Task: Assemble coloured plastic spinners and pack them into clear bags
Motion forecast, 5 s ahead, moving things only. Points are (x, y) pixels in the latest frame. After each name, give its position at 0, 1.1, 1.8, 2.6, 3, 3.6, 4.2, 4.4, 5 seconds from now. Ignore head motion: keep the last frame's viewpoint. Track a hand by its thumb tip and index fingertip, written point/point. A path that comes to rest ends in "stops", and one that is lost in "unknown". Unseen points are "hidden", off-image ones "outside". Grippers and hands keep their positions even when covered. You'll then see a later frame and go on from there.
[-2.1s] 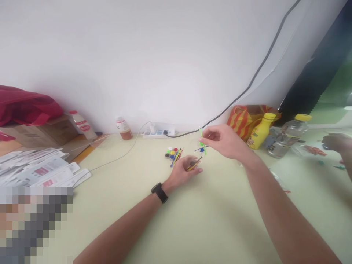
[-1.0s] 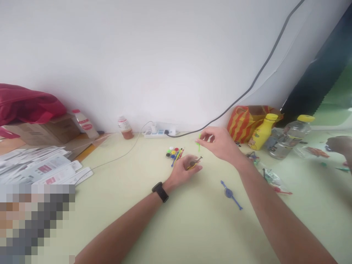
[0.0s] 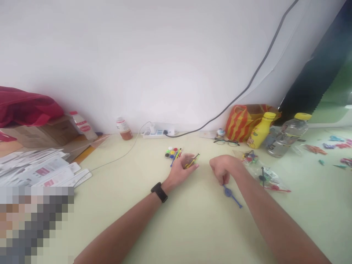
clear bag of spinners: (190, 161) (190, 162) (190, 166) (196, 161) (185, 165) (192, 172) (184, 163) (185, 161) (184, 155)
assembled blue spinner: (228, 192) (197, 155) hidden hidden hidden hidden hidden hidden hidden
left hand: (199, 166)/(196, 158) (200, 169)/(197, 163) (204, 170)/(202, 166) (192, 152)/(190, 151) (190, 150)/(188, 154) (185, 160)/(186, 157) (179, 151)/(180, 147) (178, 148)/(179, 143) (177, 144)/(179, 142)
right hand: (223, 188)/(221, 182) (200, 148)/(197, 153) (188, 159)/(198, 172) (197, 145)/(197, 145) (192, 156)/(190, 152) (191, 156)/(190, 155) (193, 151)/(188, 145) (195, 146)/(194, 143) (194, 141)/(194, 140)

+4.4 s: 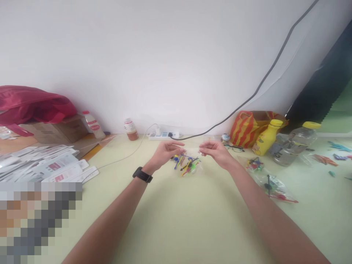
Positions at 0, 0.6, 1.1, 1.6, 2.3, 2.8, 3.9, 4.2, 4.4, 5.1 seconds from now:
clear bag of spinners: (190, 164) (189, 158) (190, 157) (189, 156) (189, 154) (193, 154) (199, 169) (197, 170) (201, 168) hidden
left hand: (184, 151)/(185, 146) (184, 147)/(184, 145) (182, 146)/(183, 144) (183, 147)/(184, 142) (178, 145)/(182, 145) (189, 150)/(188, 142) (193, 160)/(192, 163) (191, 155)/(186, 161) (193, 154)/(185, 161) (176, 152)/(176, 144)
right hand: (201, 150)/(200, 146) (200, 144)/(199, 144) (200, 144)/(199, 141) (198, 144)/(197, 139) (202, 142)/(200, 139) (202, 144)/(202, 142) (201, 161)/(203, 163) (199, 157)/(204, 161) (203, 155)/(207, 160) (203, 160)/(200, 161)

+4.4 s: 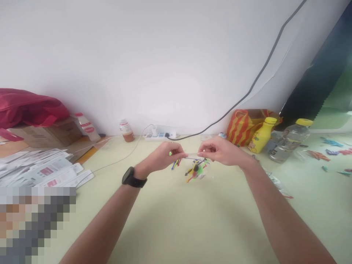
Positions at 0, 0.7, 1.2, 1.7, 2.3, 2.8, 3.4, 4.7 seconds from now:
clear bag of spinners: (197, 168) hidden hidden (225, 158) stops
yellow plastic disc: hidden (174, 155) (178, 157) (183, 159) (192, 180) (192, 180) (189, 181) (184, 178)
blue plastic disc: hidden (173, 159) hidden hidden (186, 182) (182, 183) stops
red plastic disc: hidden (177, 153) (181, 153) (186, 154) stops
yellow plastic stick: hidden (180, 157) (180, 157) (186, 168) (196, 183) (198, 182) (203, 167) (205, 171)
blue plastic stick: hidden (175, 163) (175, 160) (180, 169) (191, 190) (194, 184) stops
white plastic stick: hidden hidden hidden hidden (200, 199) (213, 200) stops
left hand: (189, 154)/(181, 161) (173, 152)/(173, 145) (181, 162)/(180, 152) (192, 174)/(193, 160) (184, 186)/(188, 171) (185, 185)/(190, 179) (186, 188)/(192, 181) (184, 180)/(189, 178)
right hand: (199, 155)/(203, 159) (201, 160)/(197, 161) (211, 155)/(211, 153) (193, 158)/(188, 152) (204, 188)/(198, 174) (206, 182)/(204, 186) (208, 184)/(206, 189) (204, 174)/(200, 174)

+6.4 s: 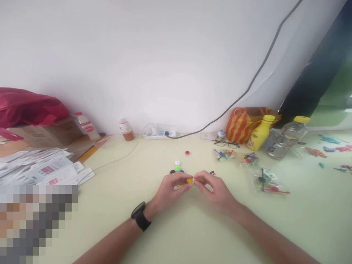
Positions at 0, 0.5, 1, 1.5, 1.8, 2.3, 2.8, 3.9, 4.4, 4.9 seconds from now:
yellow plastic disc: (190, 181) (190, 185) (194, 183) (189, 179) (177, 164) (147, 147) (144, 148) (154, 152) (155, 155) (156, 163)
yellow plastic stick: (193, 181) (192, 185) (197, 192) (191, 180) (178, 164) (148, 148) (143, 150) (150, 155) (151, 158) (152, 163)
green plastic stick: (198, 184) (198, 184) (198, 184) (198, 184) (198, 184) (197, 186) (195, 177) (192, 178) stops
left hand: (193, 185)/(196, 180) (191, 188)/(194, 185) (194, 187)/(195, 183) (190, 181)/(190, 178) (175, 165)/(177, 163) (146, 149)/(147, 146) (124, 148)/(141, 148) (138, 146)/(153, 151) (147, 149)/(155, 153) (161, 165)/(159, 162)
right hand: (197, 182)/(193, 184) (197, 180)/(195, 179) (204, 173)/(202, 164) (210, 172)/(218, 193) (211, 165)/(211, 180) (205, 180)/(201, 184) (206, 177)/(204, 183) (209, 174)/(203, 176) stops

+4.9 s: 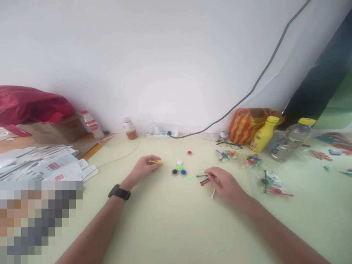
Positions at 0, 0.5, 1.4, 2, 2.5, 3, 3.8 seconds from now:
yellow plastic disc: (158, 161) (160, 163) (163, 167) stops
blue plastic disc: (183, 172) (183, 172) (191, 182) (192, 183) (194, 187) (196, 182) (193, 180)
yellow plastic stick: (155, 161) (157, 164) (162, 169) stops
blue plastic stick: (202, 176) (202, 176) (199, 172) (191, 184) (195, 186) (197, 184) (195, 181)
left hand: (163, 164)/(162, 161) (177, 173)/(177, 163) (196, 190)/(193, 182) (194, 188)/(196, 182) (197, 194)/(197, 189) (196, 187)/(195, 183) (193, 184)/(192, 180)
right hand: (211, 176)/(205, 176) (209, 177)/(204, 178) (208, 175)/(205, 175) (201, 183)/(199, 184) (202, 179)/(200, 180) (211, 179)/(204, 167) (214, 174)/(222, 196)

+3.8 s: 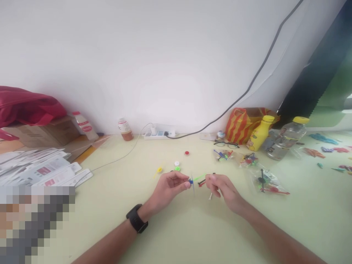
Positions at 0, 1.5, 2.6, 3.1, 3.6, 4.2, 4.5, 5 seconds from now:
blue plastic disc: (191, 181) (172, 164) (188, 176) (184, 173) (181, 168) (182, 176) (181, 176) (180, 170)
black plastic disc: (172, 172) (205, 169) stops
blue plastic stick: (193, 183) (174, 162) (188, 176) (186, 173) (181, 168) (182, 177) (181, 176) (180, 169)
green plastic stick: (199, 178) (209, 185) hidden (211, 182) (210, 184) (217, 164) stops
white plastic stick: (211, 195) (212, 192) hidden (215, 186) stops
red plastic stick: (202, 184) (211, 190) hidden (214, 185) stops
black plastic stick: (203, 180) (210, 187) (214, 181) stops
left hand: (191, 185)/(190, 182) (171, 162)/(175, 163) (187, 179)/(188, 176) (183, 173)/(184, 170) (172, 161)/(181, 166) (185, 179)/(182, 177) (183, 179)/(183, 175) (187, 189)/(190, 182)
right hand: (212, 175)/(220, 197) (206, 174)/(200, 165) (198, 174)/(193, 182) (215, 161)/(218, 174) (214, 178)/(214, 182) (223, 167)/(220, 168) (225, 167)/(222, 168) (223, 168)/(220, 171)

